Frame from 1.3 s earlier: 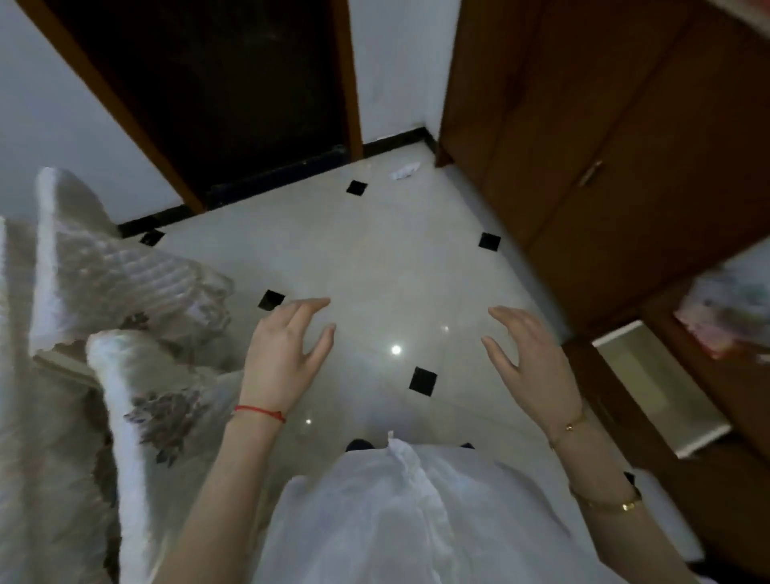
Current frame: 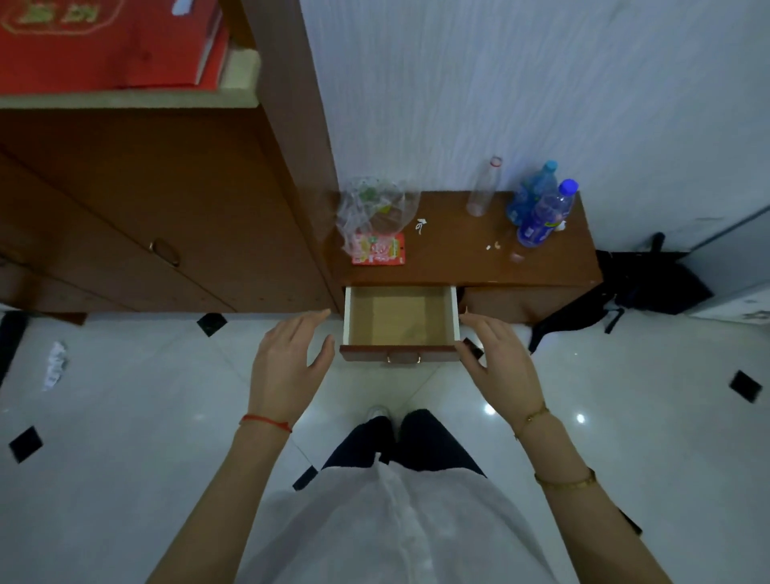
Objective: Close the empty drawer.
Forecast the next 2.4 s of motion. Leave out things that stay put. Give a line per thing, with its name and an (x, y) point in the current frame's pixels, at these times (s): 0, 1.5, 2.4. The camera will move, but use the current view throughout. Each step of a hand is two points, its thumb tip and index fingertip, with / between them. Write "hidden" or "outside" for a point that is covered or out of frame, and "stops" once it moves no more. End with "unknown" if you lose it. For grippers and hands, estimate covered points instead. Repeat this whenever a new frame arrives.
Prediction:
wooden drawer with metal handle: (401, 325) (397, 330) (398, 308)
left hand: (328, 339)/(324, 315) (378, 337)/(375, 322) (378, 314)/(370, 293)
right hand: (459, 345)/(463, 321) (425, 332)/(435, 312) (417, 313)/(429, 295)

